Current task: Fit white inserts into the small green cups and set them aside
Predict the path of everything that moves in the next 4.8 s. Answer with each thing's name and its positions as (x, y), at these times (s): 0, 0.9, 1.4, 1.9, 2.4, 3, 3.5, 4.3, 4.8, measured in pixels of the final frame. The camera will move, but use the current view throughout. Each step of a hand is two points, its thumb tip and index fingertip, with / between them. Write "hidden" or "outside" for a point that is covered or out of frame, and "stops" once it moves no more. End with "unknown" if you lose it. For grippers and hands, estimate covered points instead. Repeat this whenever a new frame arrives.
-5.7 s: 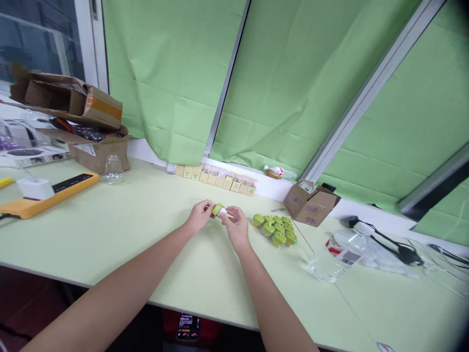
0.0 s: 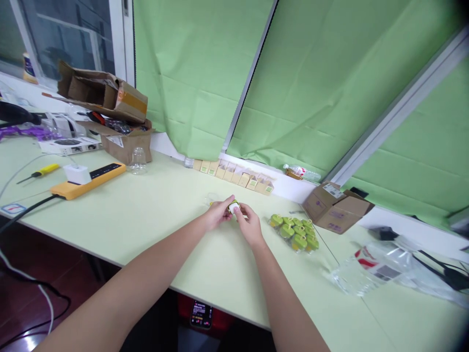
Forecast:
small green cup: (233, 206) (230, 204) (238, 216) (246, 214) (248, 213) (246, 212) (246, 213) (251, 210) (242, 211)
white insert: (234, 208) (231, 206) (236, 220) (241, 215) (245, 215) (242, 214) (241, 215) (247, 212) (238, 215)
small clear plastic base: (211, 204) (211, 204) (211, 204) (211, 204) (211, 204) (211, 204) (211, 204) (226, 214) (235, 220)
left hand: (236, 197)/(235, 206) (232, 195)/(233, 204) (243, 208)/(237, 214) (247, 213)/(243, 212) (246, 221)/(245, 210) (242, 220)/(242, 212) (241, 220)/(242, 214) (225, 198)/(220, 187) (239, 231)/(239, 217)
right hand: (237, 209)/(235, 206) (235, 213)/(241, 204) (242, 210)/(237, 211) (246, 210)/(246, 211) (250, 210)/(248, 210) (249, 209)/(251, 210) (249, 209)/(248, 210) (255, 206)/(255, 208) (250, 205)/(248, 207)

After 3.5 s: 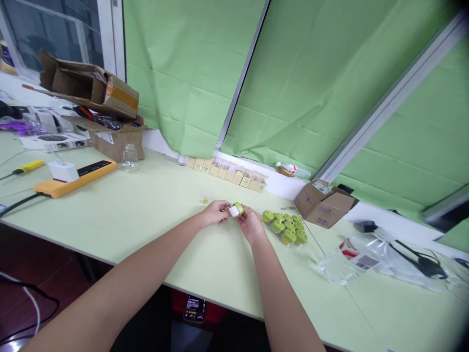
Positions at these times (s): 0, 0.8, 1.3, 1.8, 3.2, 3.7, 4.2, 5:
small green cup: (238, 209) (244, 206) (234, 207) (228, 213) stops
small clear plastic base: (204, 199) (219, 210) (227, 216) stops
left hand: (233, 216)/(235, 210) (217, 195)/(213, 184) (231, 227)/(231, 213) (230, 227)/(233, 212) (231, 217)/(231, 212) (231, 220)/(231, 213) (230, 221)/(230, 214) (231, 213)/(231, 202)
right hand: (241, 205)/(241, 206) (247, 202)/(247, 205) (241, 201)/(240, 203) (233, 207)/(229, 208) (229, 209)/(229, 211) stops

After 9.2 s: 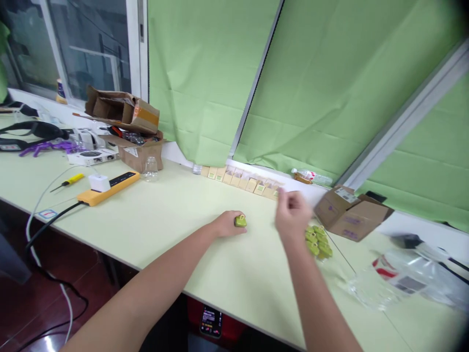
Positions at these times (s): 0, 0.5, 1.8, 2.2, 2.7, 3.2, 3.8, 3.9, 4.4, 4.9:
small green cup: (241, 221) (243, 224) (198, 194) stops
small clear plastic base: hidden (241, 229) (198, 200) stops
small green cup: (285, 228) (285, 228) (245, 217) (254, 217) (247, 218) (248, 219) (243, 221) (243, 221) (241, 218) (237, 214)
small clear plastic base: hidden hidden (241, 224) (232, 217) (221, 209) stops
left hand: (246, 233)/(246, 222) (246, 222)/(248, 224) (242, 231)/(247, 217) (225, 210)/(228, 194) (239, 226)/(254, 215) (242, 225)/(256, 217) (243, 226)/(258, 217) (242, 227)/(257, 217) (241, 224)/(251, 216) (237, 216)/(242, 215)
right hand: (275, 195)/(273, 196) (252, 212)/(249, 220) (250, 213)/(250, 215) (252, 214)/(255, 215) (242, 220)/(243, 215) (244, 222)/(243, 218) (245, 222)/(242, 219) (245, 222)/(243, 220) (246, 220)/(242, 220) (249, 225)/(249, 216)

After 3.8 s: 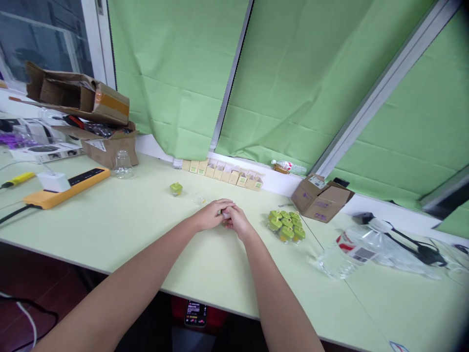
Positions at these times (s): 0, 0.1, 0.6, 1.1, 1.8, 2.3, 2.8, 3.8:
left hand: (223, 215)/(237, 206) (223, 217)/(237, 205) (221, 214)/(231, 205) (217, 207)/(222, 205) (217, 207)/(223, 203) (221, 216)/(229, 201) (225, 217)/(233, 204) (223, 215)/(228, 205)

